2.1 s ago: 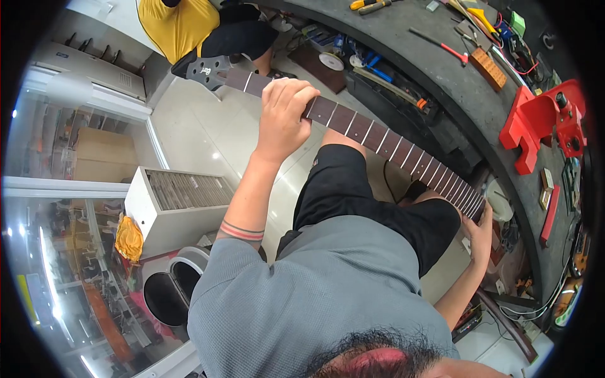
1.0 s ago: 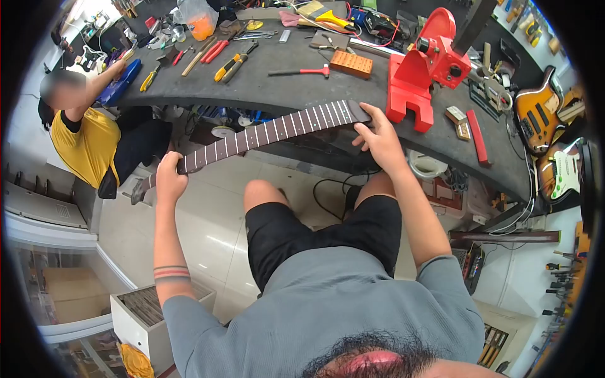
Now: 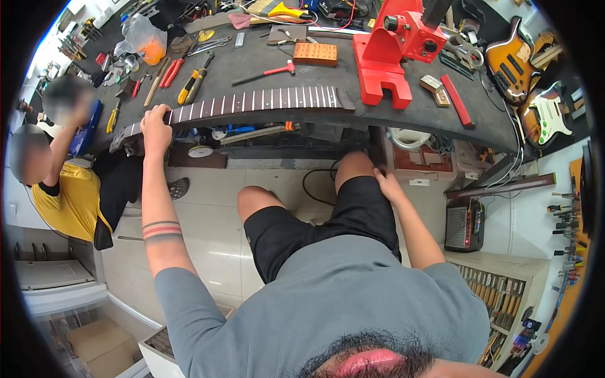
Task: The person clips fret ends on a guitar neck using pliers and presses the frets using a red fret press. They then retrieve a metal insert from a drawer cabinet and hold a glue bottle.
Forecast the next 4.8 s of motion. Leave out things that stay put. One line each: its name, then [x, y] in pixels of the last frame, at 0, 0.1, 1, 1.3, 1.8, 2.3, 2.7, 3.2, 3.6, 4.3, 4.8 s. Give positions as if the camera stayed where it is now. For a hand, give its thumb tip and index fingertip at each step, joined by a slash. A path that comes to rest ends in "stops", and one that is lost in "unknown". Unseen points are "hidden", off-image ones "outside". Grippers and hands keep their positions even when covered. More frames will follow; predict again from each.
red neck support block: [457, 100] [457, 100] [457, 100] [457, 100] [457, 100] [457, 100] [457, 100] [457, 100] [457, 100] [476, 97] [381, 87]
left hand: [161, 124]/[167, 111] [164, 119]/[171, 107] [194, 153]/[190, 136] [265, 196]/[265, 186] [274, 189]/[274, 185] [306, 194]/[303, 191] [324, 235]/[323, 234] [331, 211]/[321, 216] [331, 198]/[317, 199] [305, 178]/[304, 172] [306, 169]/[307, 160]
right hand: [378, 169]/[377, 167] [380, 181]/[368, 192] [370, 200]/[363, 205] [373, 199]/[366, 205] [381, 202]/[377, 202] [348, 182]/[347, 173] [342, 181]/[343, 171] [336, 140]/[336, 134] [358, 158]/[353, 155] [479, 108]/[482, 110] [400, 101]/[399, 72]

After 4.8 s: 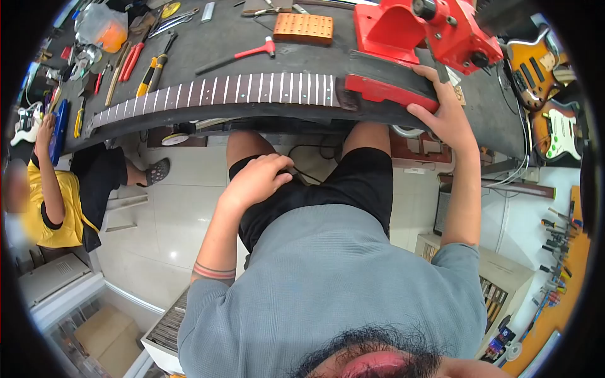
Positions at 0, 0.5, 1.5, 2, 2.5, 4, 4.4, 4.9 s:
fretted guitar neck: [194, 94] [194, 94] [299, 136] [445, 97] [444, 97] [457, 94] [454, 92] [451, 91]
red neck support block: [390, 83] [407, 97] stops
fret press lever with wooden handle: hidden hidden hidden hidden hidden hidden [558, 127] [490, 158]
left hand: [289, 177]/[290, 164] [108, 163]/[107, 136] [82, 148]/[86, 116] [333, 76]/[341, 51] [365, 93]/[386, 53] [382, 97]/[383, 66] stops
right hand: [413, 106]/[418, 68] [290, 127]/[265, 72] [387, 177]/[392, 128] [519, 146]/[517, 121] [514, 137]/[512, 114] unknown

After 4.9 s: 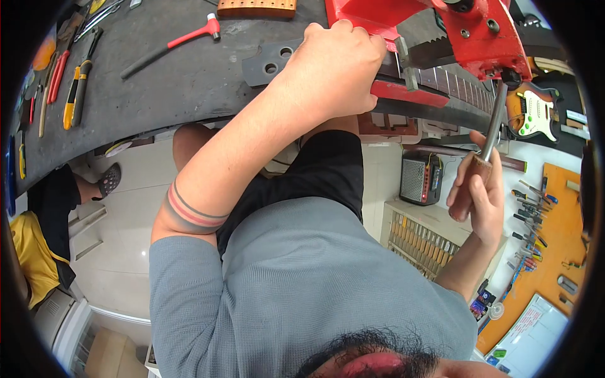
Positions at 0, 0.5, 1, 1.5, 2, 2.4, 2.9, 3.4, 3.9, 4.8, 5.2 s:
fretted guitar neck: [442, 81] [443, 81] [439, 83] [434, 78] [402, 70] [402, 70] [403, 85] [398, 66] [409, 68] [426, 71] [413, 67]
fret press lever with wooden handle: [482, 163] [460, 143] [444, 122] [441, 115] [441, 115] [442, 118] [445, 121] [489, 165] [474, 149] [473, 113] [465, 116]
left hand: [360, 86]/[361, 51] [357, 85]/[360, 53] [356, 85]/[364, 56] [378, 108]/[375, 36] [259, 117]/[239, 41] [305, 112]/[282, 36] [353, 80]/[361, 37] [329, 98]/[334, 63] [335, 101]/[338, 71] [336, 96]/[331, 74] [322, 99]/[316, 83]
right hand: [476, 173]/[474, 131] [445, 139]/[449, 128] [435, 107]/[450, 98] [431, 104]/[449, 88] [431, 107]/[443, 95] [436, 110]/[446, 98] [433, 113]/[442, 101] [479, 164]/[481, 145] [463, 145]/[468, 133] [477, 109]/[466, 91] [465, 109]/[458, 92]

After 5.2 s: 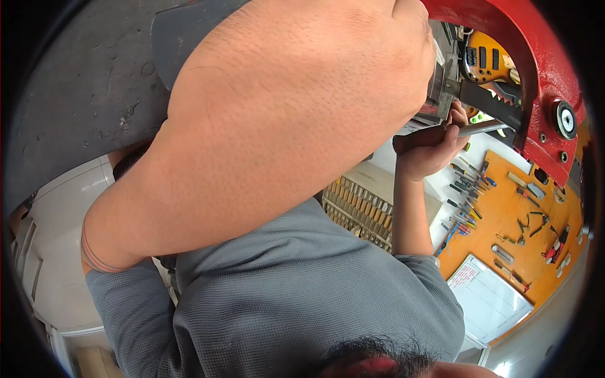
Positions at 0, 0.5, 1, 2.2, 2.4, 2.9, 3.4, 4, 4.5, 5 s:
fretted guitar neck: [435, 87] [414, 86] [414, 86] [414, 86] [414, 86] [414, 86] [444, 106] [417, 89] [412, 81] [425, 88]
red neck support block: [396, 89] [396, 89] [396, 89] [396, 89] [396, 89] [393, 94] [391, 99] [296, 92] [324, 92] [322, 90]
fret press lever with wooden handle: [454, 133] [443, 138] [451, 129] [501, 126] [502, 124] [439, 129] [452, 150] [503, 218] [488, 210] [550, 207]
left hand: [346, 99]/[340, 76] [350, 221]/[349, 203] [318, 182]/[314, 177] [322, 196]/[319, 189] [324, 199]/[322, 192] [345, 200]/[344, 188] [370, 115]/[411, 62] [153, 91]/outside [214, 82]/[329, 22] [208, 84]/[314, 16]
right hand: [457, 129]/[453, 110] [446, 133]/[450, 109] [445, 124]/[450, 109] [439, 133]/[441, 112] [440, 132]/[444, 113] [440, 122]/[440, 108] [448, 145]/[442, 133] [521, 221]/[500, 178] [496, 210]/[487, 169] [553, 248]/[561, 197]

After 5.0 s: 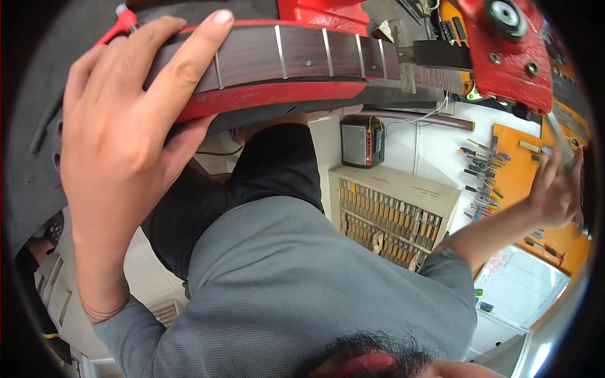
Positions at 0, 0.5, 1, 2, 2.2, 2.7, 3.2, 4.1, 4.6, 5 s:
fretted guitar neck: [373, 59] [401, 66] [381, 58] [390, 58] [397, 61] [390, 59] [366, 54] [351, 57] [352, 55] [358, 56]
red neck support block: [274, 94] [275, 91] [281, 94] [355, 85] [348, 83] stops
fret press lever with wooden handle: [567, 161] hidden hidden hidden hidden hidden [530, 189] [459, 165] [460, 162] [444, 148]
left hand: [161, 116]/[217, 30] [181, 116]/[221, 22] [197, 127]/[245, 2] [262, 100]/[329, 3] [249, 91]/[282, 9] [241, 83]/[250, 24] [242, 85]/[245, 37] [242, 125]/[234, 93] [253, 138]/[244, 110] [255, 147]/[243, 123]
right hand: [579, 209]/[575, 145] [441, 22]/[437, 10] [403, 81]/[422, 51] [401, 78]/[417, 48] [440, 45]/[416, 28] [516, 48]/[505, 25] [505, 226]/[538, 175] [444, 199]/[445, 153] [438, 191]/[442, 154] [421, 158]/[425, 144]

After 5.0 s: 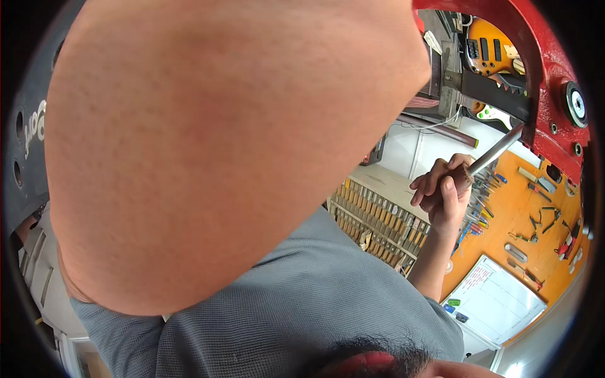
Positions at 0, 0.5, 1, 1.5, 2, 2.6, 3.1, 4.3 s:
fretted guitar neck: [434, 74] [460, 67] [484, 102] [448, 107] stops
fret press lever with wooden handle: [468, 173] [469, 178] [467, 172] [463, 168] [460, 173] [458, 176] [460, 176] [458, 165]
left hand: [300, 147]/[296, 116] [307, 174]/[296, 149] [310, 197]/[293, 179] [344, 279]/[338, 270] [309, 222]/[306, 218] [304, 213]/[306, 208] [298, 203]/[297, 200] [279, 195]/[286, 190]
right hand: [447, 179]/[449, 164] [450, 173]/[447, 169] [446, 160]/[445, 159] [440, 156]/[439, 150] [443, 157]/[439, 150] [437, 164]/[438, 151] [440, 161]/[437, 150] [437, 153]/[433, 147]

